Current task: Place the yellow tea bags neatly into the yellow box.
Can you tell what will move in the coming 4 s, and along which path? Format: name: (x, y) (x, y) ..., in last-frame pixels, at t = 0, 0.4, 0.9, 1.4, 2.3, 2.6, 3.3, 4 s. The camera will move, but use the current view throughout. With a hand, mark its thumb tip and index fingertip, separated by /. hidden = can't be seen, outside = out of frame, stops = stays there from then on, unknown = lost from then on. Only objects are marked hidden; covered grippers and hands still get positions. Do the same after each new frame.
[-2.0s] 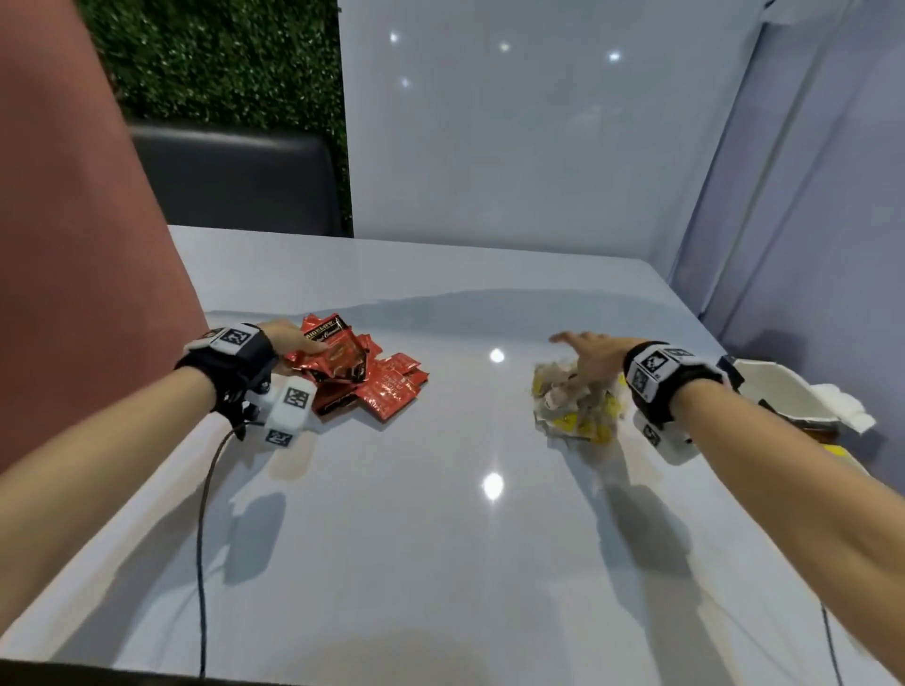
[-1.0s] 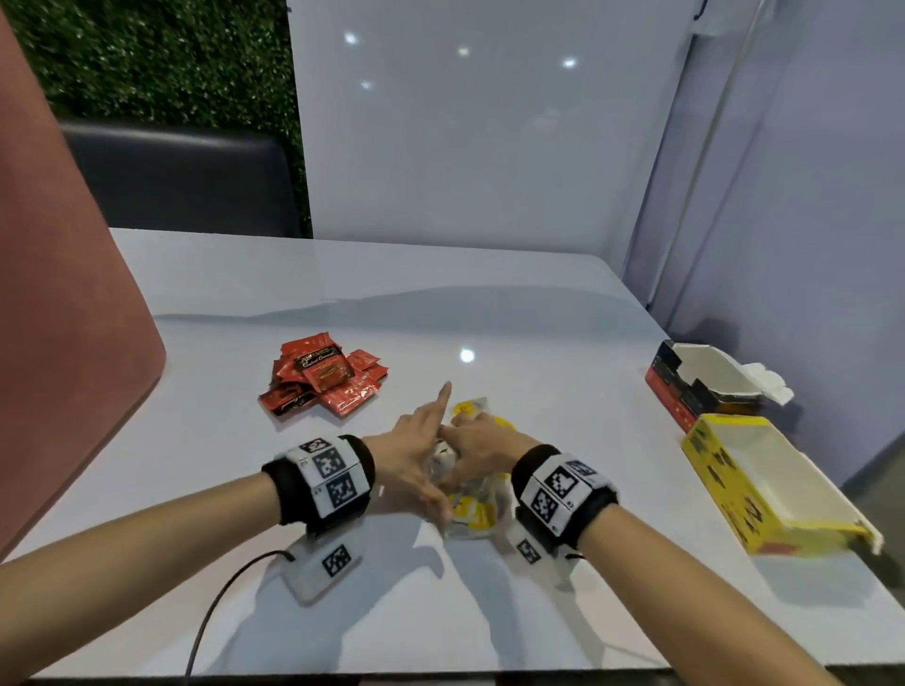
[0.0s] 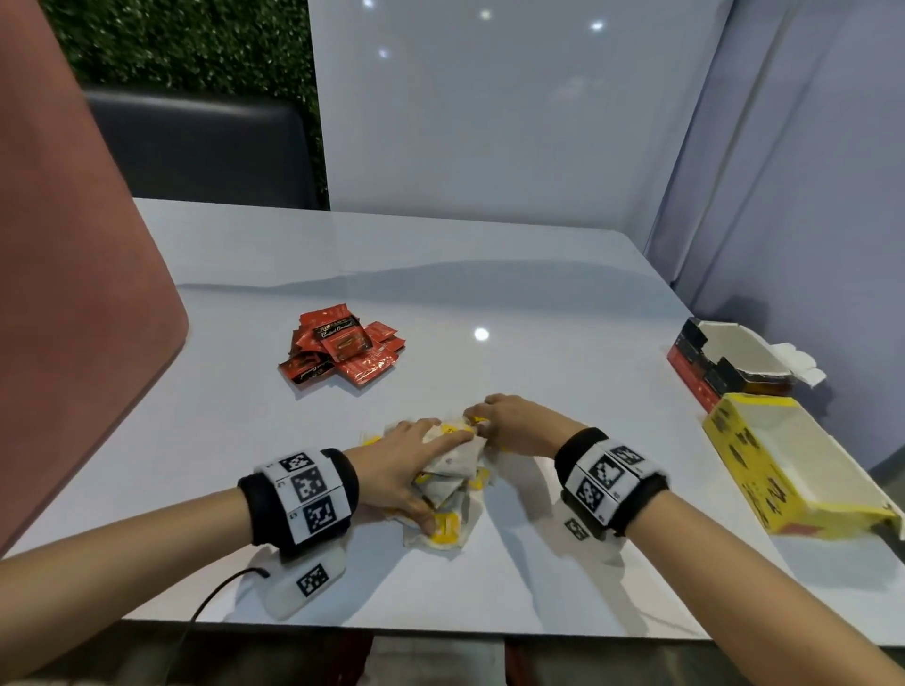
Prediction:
pile of yellow-tagged tea bags: (444, 478) (459, 485) (443, 497) stops
stack of yellow-tagged tea bags: hidden (515, 431) (538, 415) (462, 443) (399, 418) (408, 445) (424, 475) (375, 478)
left hand: (436, 528)/(471, 429) (440, 541)/(463, 395) (454, 429)/(455, 413) (461, 443)/(494, 444) (404, 418)/(431, 406) (411, 455)/(440, 434) (428, 467)/(460, 471) (380, 492)/(404, 475)
right hand: (485, 437)/(470, 424) (522, 445)/(507, 400) (548, 420)/(542, 394) (535, 457)/(531, 436) (512, 430)/(519, 425) (473, 443)/(485, 413) (433, 465)/(433, 440) (454, 531)/(458, 500)

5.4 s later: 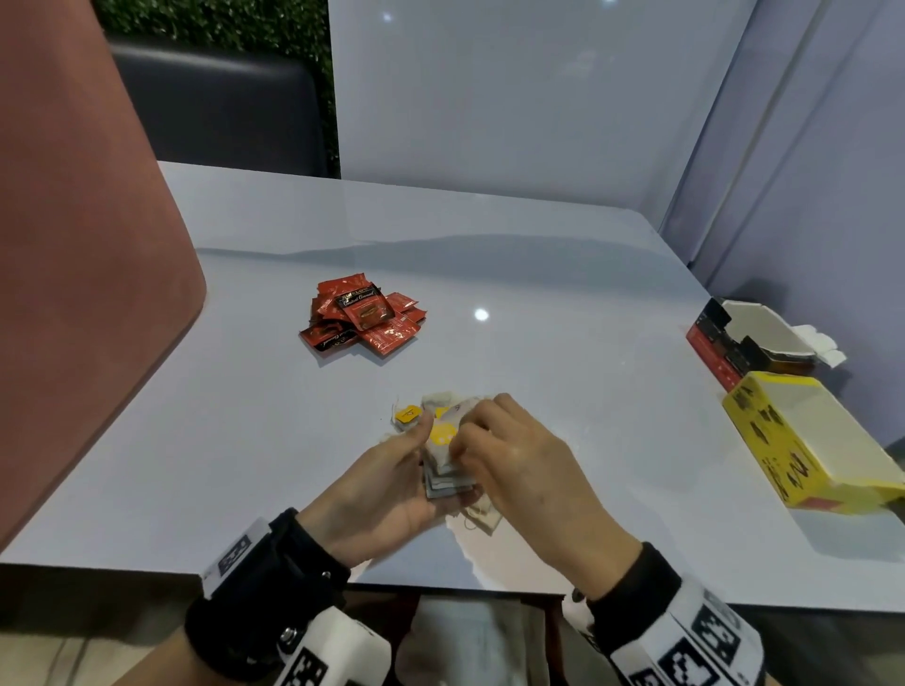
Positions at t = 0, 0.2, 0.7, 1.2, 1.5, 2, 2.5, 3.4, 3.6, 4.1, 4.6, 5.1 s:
yellow cardboard tea box: (809, 441) (809, 441) (809, 441) (809, 441) (809, 441) (809, 441) (809, 441) (788, 438) (686, 449) (656, 476) (658, 480) (641, 495)
stack of yellow-tagged tea bags: (447, 455) (443, 460) (424, 466) (466, 494) (448, 480) (445, 490) (448, 487) (481, 430) (512, 409) (690, 414) (748, 433) (651, 455)
left hand: (438, 410)/(484, 418) (455, 446)/(485, 446) (430, 466)/(453, 462) (478, 471)/(500, 474) (465, 485)/(484, 481) (445, 507)/(484, 469) (442, 471)/(491, 454) (458, 451)/(477, 432) (480, 426)/(486, 410) (601, 428)/(593, 397) (642, 442)/(604, 372) (558, 416)/(577, 423)
right hand: (469, 460)/(464, 461) (462, 475)/(448, 481) (526, 500)/(548, 481) (497, 474)/(502, 459) (466, 456)/(468, 433) (467, 469)/(463, 480) (484, 482)/(473, 485) (780, 469)/(772, 453) (704, 494)/(688, 469) (668, 467)/(667, 398) (664, 427)/(647, 413) (592, 454)/(573, 448)

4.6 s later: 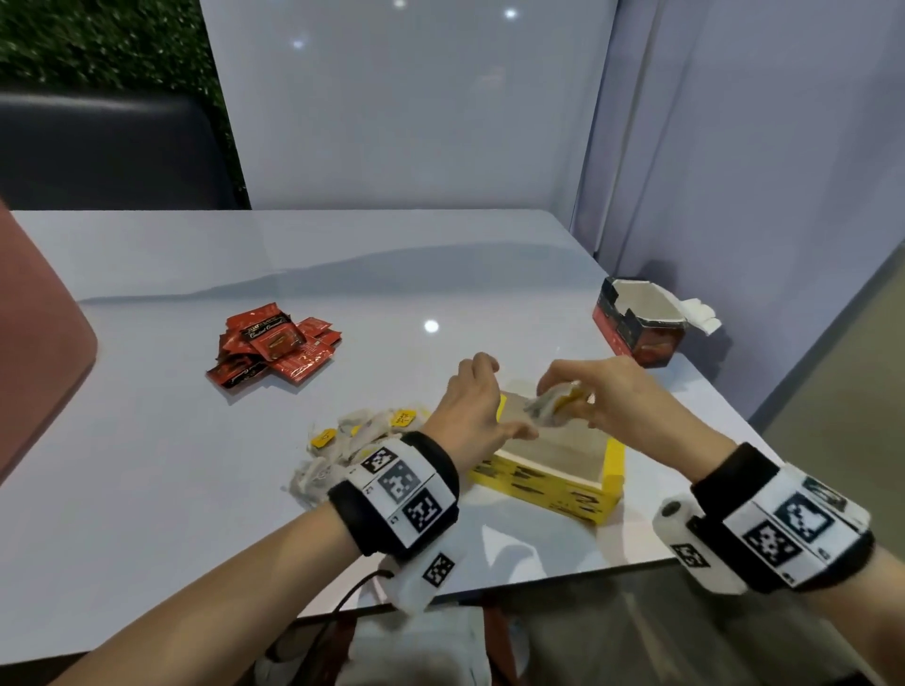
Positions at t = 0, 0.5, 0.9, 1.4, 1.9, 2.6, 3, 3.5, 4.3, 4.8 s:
yellow cardboard tea box: (552, 460) (540, 477) (541, 474) (536, 474) (529, 474) (529, 474) (529, 474) (527, 417) (530, 424) (530, 424)
stack of yellow-tagged tea bags: (557, 405) (507, 439) (496, 440) (489, 439) (448, 436) stops
stack of yellow-tagged tea bags: hidden hidden hidden hidden hidden hidden (299, 487) (317, 483) (289, 425) (341, 438)
left hand: (538, 427)/(501, 366) (465, 415)/(487, 419) (471, 417)/(493, 416) (461, 411)/(483, 402) (369, 395)/(387, 386) (326, 454)/(326, 450) (304, 465)/(330, 457) (319, 478)/(347, 460) (295, 443)/(284, 388) (347, 450)/(340, 394)
right hand: (558, 409)/(539, 399) (502, 446)/(485, 444) (500, 459)/(462, 450) (501, 452)/(489, 439) (511, 435)/(502, 424) (390, 450)/(401, 456) (418, 454)/(416, 432) (530, 437)/(515, 432) (404, 373)/(382, 373) (353, 431)/(349, 432)

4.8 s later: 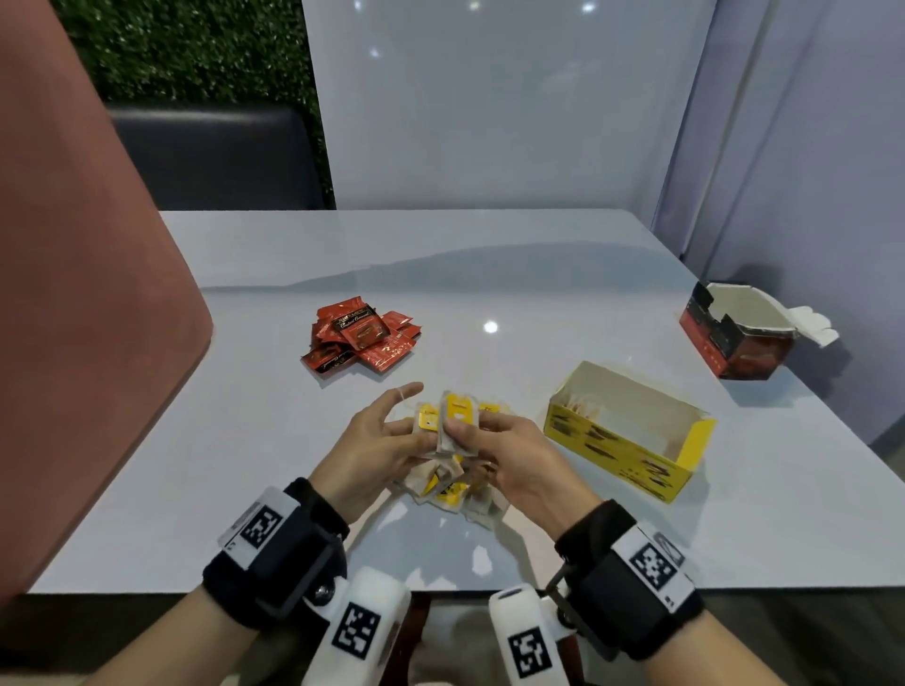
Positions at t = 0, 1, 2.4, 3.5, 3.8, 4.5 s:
stack of yellow-tagged tea bags: (430, 426) (339, 422) (374, 437) (397, 433) (372, 430) (412, 440)
left hand: (437, 438)/(429, 384) (332, 414)/(355, 400) (378, 437)/(403, 427) (403, 414)/(440, 417) (386, 433)/(406, 431) (400, 399)/(438, 423)
right hand: (443, 420)/(438, 421) (420, 445)/(415, 431) (503, 401)/(496, 388) (410, 422)/(415, 413) (522, 411)/(505, 406) (486, 392)/(483, 380)

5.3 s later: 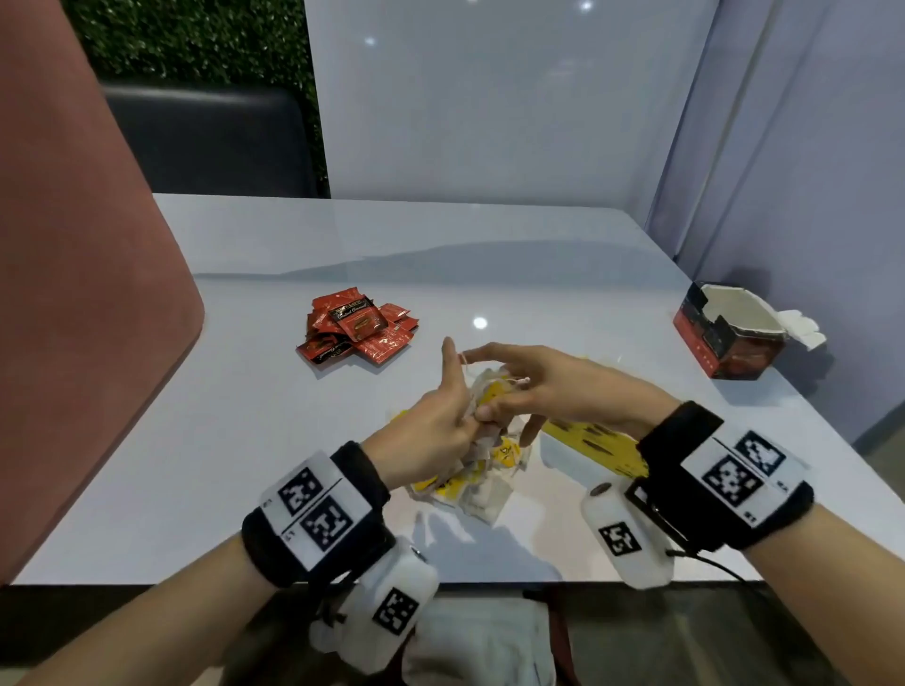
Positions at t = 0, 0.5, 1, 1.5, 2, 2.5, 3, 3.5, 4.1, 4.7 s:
yellow cardboard tea box: (601, 436) (601, 436) (601, 436) (601, 436) (601, 436) (634, 426) (632, 421) stops
stack of yellow-tagged tea bags: (488, 397) (587, 343) (548, 373) (549, 424) (546, 399) (643, 405) (606, 412) (605, 414) stops
left hand: (483, 406)/(449, 329) (519, 377)/(527, 317) (499, 404)/(508, 402) (496, 397)/(498, 403) (547, 414)/(531, 385) (576, 415)/(585, 366) (555, 406)/(585, 357) (557, 408)/(573, 362) stops
right hand: (474, 410)/(455, 358) (598, 357)/(581, 340) (566, 376)/(539, 372) (560, 423)/(541, 417) (543, 410)/(524, 372) (662, 411)/(628, 407) (618, 432)/(589, 385) (620, 432)/(596, 402) (619, 435)/(597, 425) (630, 429)/(604, 403)

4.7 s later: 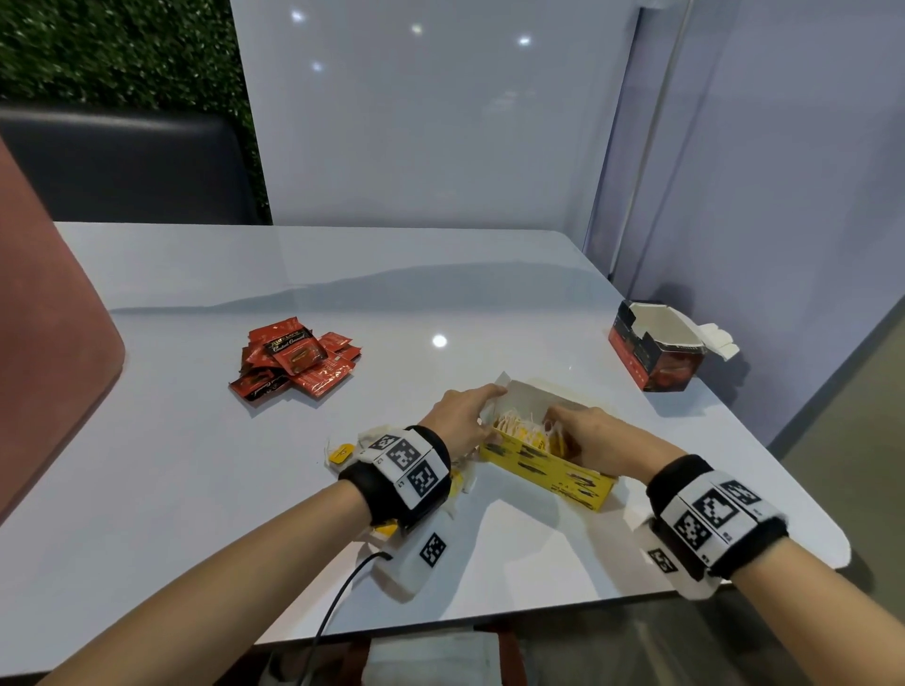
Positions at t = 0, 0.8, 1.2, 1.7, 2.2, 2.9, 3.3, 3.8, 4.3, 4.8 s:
stack of yellow-tagged tea bags: hidden hidden hidden (413, 437) (401, 460) (374, 472) (409, 445) (394, 438) (414, 423) (402, 427)
left hand: (499, 430)/(506, 386) (364, 437)/(380, 431) (378, 507)/(366, 468) (370, 511)/(351, 490) (334, 482)/(332, 473) (361, 454)/(363, 460) (336, 480)/(339, 483) (381, 455)/(395, 423) (353, 447)/(365, 433) (357, 451)/(371, 460)
right hand: (567, 448)/(543, 424) (508, 424)/(490, 398) (411, 463)/(411, 441) (432, 433)/(436, 423) (393, 465)/(397, 449) (368, 475)/(374, 472) (408, 448)/(413, 432) (390, 444)/(384, 418) (407, 419)/(403, 410) (385, 456)/(381, 425)

